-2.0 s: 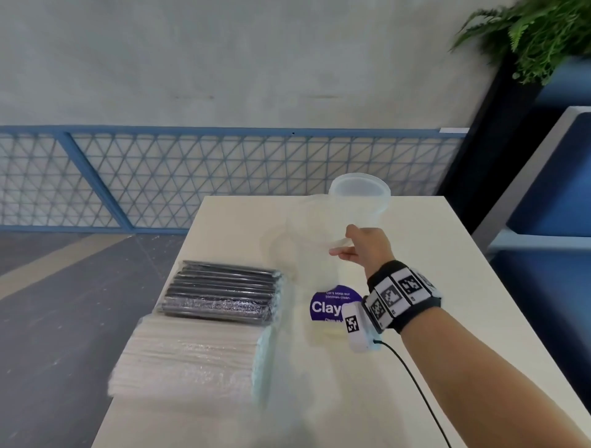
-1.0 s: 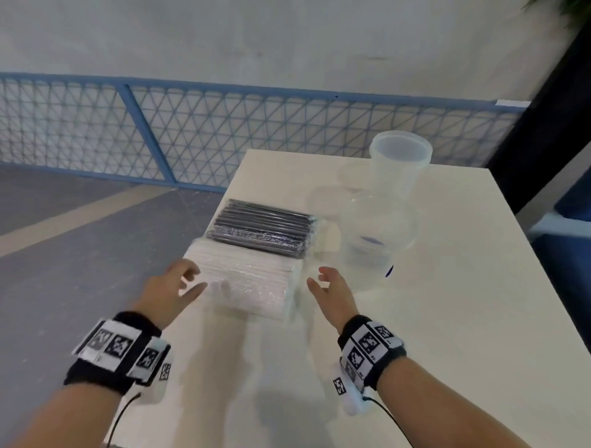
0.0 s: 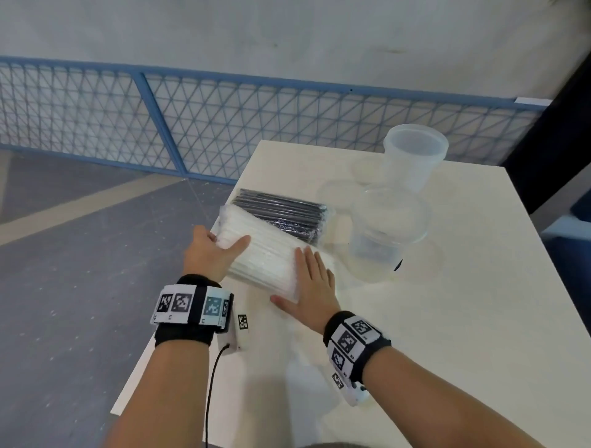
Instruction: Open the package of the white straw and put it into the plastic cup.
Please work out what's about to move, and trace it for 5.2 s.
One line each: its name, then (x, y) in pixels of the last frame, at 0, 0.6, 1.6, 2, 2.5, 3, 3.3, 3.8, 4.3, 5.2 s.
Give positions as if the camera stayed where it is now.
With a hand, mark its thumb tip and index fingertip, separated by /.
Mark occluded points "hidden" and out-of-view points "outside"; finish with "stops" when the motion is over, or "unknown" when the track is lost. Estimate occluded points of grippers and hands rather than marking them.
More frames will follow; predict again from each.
clear package of white straws: (271, 253) (340, 271) (362, 292) (367, 292) (361, 285) (353, 271) (347, 270) (348, 274) (352, 271) (335, 271)
left hand: (247, 235)/(219, 237) (332, 247)/(305, 219) (362, 277)/(352, 238) (375, 277)/(355, 241) (362, 278)/(349, 243) (350, 275)/(348, 235) (354, 281)/(351, 236) (365, 284)/(358, 247) (354, 280)/(348, 253) (348, 262)/(338, 224)
right hand: (272, 293)/(300, 247) (350, 260)/(360, 233) (400, 244)/(400, 239) (384, 256)/(385, 251) (431, 173)/(428, 156) (381, 217)/(369, 210) (359, 261)/(365, 233) (361, 243)/(351, 218) (363, 226)/(361, 203) (339, 227)/(356, 203)

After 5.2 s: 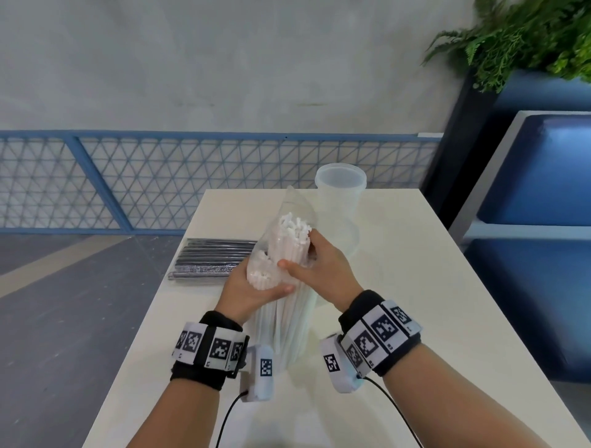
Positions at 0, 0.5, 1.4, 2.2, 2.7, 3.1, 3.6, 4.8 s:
clear package of white straws: (281, 300) (286, 295) (283, 292) (284, 286) (280, 284) (269, 281) (274, 280) (278, 294)
bunch of white wrapped straws: (292, 263) (312, 242) (314, 223) (326, 188) (355, 179) (368, 184) (363, 188) (350, 234)
left hand: (292, 290)/(278, 257) (299, 278)/(284, 256) (295, 272)/(279, 255) (281, 254)/(269, 239) (275, 250)/(262, 239) (251, 243)/(237, 235) (262, 246)/(251, 235) (282, 287)/(276, 263)
right hand: (278, 260)/(291, 236) (306, 208)/(310, 202) (301, 196)/(311, 191) (306, 186)/(312, 190) (328, 182)/(332, 183) (356, 173)/(363, 177) (338, 194)/(352, 187) (278, 274)/(271, 247)

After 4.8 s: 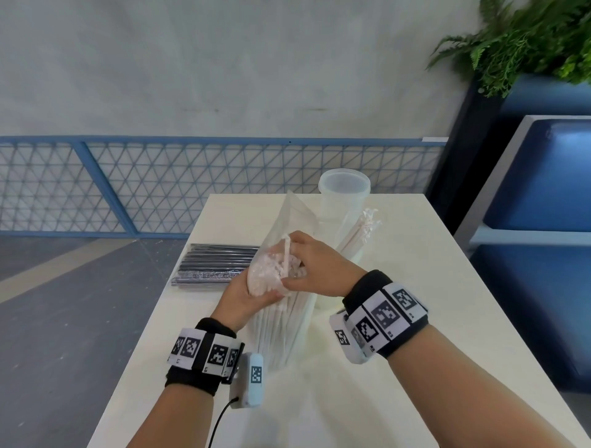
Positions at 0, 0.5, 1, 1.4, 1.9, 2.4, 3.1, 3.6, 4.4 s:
clear package of white straws: (280, 302) (276, 306) (284, 302) (284, 298) (280, 299) (285, 300) (282, 296) (281, 296) (277, 290)
bunch of white wrapped straws: hidden hidden (291, 258) (297, 254) (296, 240) (306, 230) (315, 203) (338, 185) (359, 180)
left hand: (284, 295)/(279, 270) (296, 309)/(285, 265) (286, 288)/(285, 280) (283, 279)/(283, 276) (279, 269)/(277, 263) (280, 265)/(278, 260) (282, 257)/(279, 252) (280, 249)/(274, 244) (265, 249)/(257, 244)
right hand: (280, 281)/(273, 255) (268, 285)/(260, 270) (281, 239)/(276, 225) (280, 249)/(298, 229) (284, 219)/(290, 208) (282, 232)/(295, 219) (285, 226)/(293, 220) (306, 198)/(309, 199) (331, 177)/(334, 181)

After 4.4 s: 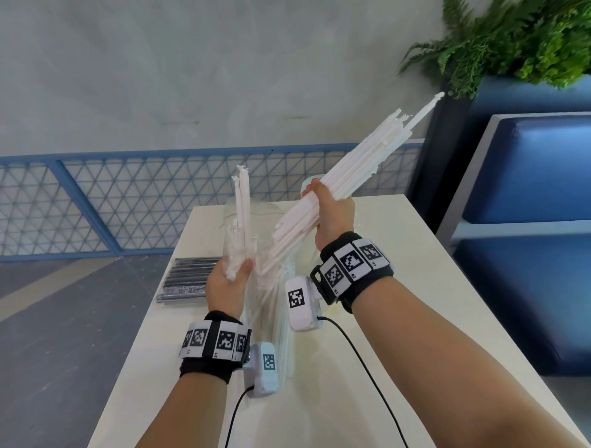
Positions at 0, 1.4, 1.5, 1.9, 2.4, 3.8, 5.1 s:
clear package of white straws: (264, 300) (264, 299) (265, 300) (267, 298) (270, 299) (262, 314) (251, 309)
bunch of white wrapped straws: (336, 187) (318, 246) (317, 246) hidden hidden hidden hidden
left hand: (249, 259)/(241, 255) (246, 262)/(240, 254) (246, 262)/(241, 254) (250, 263)/(246, 255) (266, 271)/(252, 250) (266, 305)/(253, 276) (262, 309)/(252, 276)
right hand: (309, 185)/(312, 189) (308, 220)/(329, 205) (299, 231)/(322, 207) (313, 222)/(302, 217) (289, 242)/(293, 223) (280, 254)/(285, 260) (267, 295)/(254, 249)

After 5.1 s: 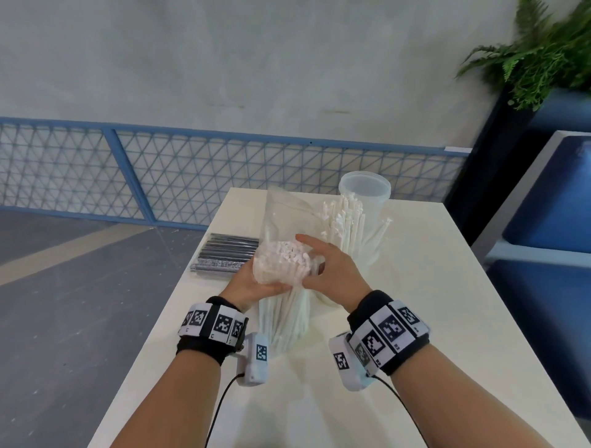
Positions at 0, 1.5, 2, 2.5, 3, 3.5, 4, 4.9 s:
clear package of white straws: (284, 288) (280, 287) (280, 285) (283, 278) (284, 279) (281, 277) stops
bunch of white wrapped straws: hidden (299, 270) (301, 259) (323, 232) (345, 217) (345, 210) (352, 204) (400, 178)
left hand: (294, 290)/(287, 258) (290, 282)/(284, 254) (287, 278)/(281, 255) (294, 274)/(284, 252) (295, 278)/(285, 257) (292, 276)/(284, 255) (287, 273)/(277, 255) (282, 263)/(270, 248)
right hand: (301, 277)/(294, 232) (287, 255)/(297, 244) (280, 248)/(300, 242) (312, 201)/(326, 198) (330, 203)/(334, 207) (324, 204)/(331, 207) (324, 203)/(328, 206) (372, 173)/(384, 177)

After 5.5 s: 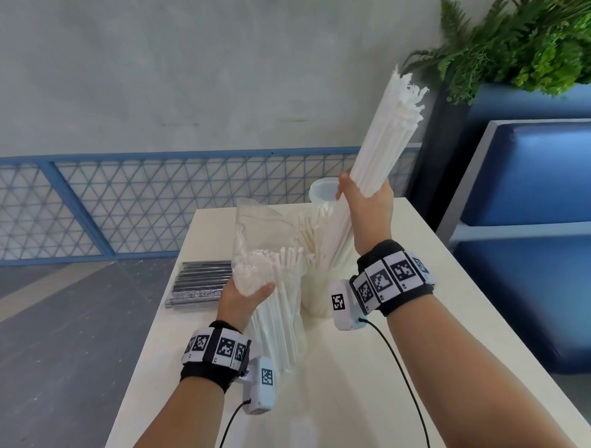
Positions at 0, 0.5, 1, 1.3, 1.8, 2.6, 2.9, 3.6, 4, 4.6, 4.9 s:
bunch of white wrapped straws: (371, 171) (387, 186) (346, 229) (340, 234) (324, 239) hidden hidden hidden hidden hidden hidden
bunch of white wrapped straws: hidden hidden hidden hidden hidden hidden (287, 296) (300, 284) (313, 261) (328, 245) (363, 218)
left hand: (274, 285)/(262, 268) (276, 287)/(263, 270) (274, 288)/(264, 272) (273, 288)/(261, 272) (274, 290)/(263, 273) (270, 301)/(266, 280) (273, 300)/(270, 284) (282, 299)/(273, 279) (276, 293)/(269, 279) (273, 291)/(264, 277) (266, 287)/(255, 275)
right hand: (343, 175)/(348, 177) (360, 183)/(373, 184) (334, 211)/(351, 195) (338, 211)/(361, 187) (323, 225)/(326, 210) (271, 291)/(271, 260) (272, 285)/(276, 274) (292, 254)/(288, 256) (316, 217)/(317, 230) (325, 216)/(328, 216) (379, 179)/(373, 191)

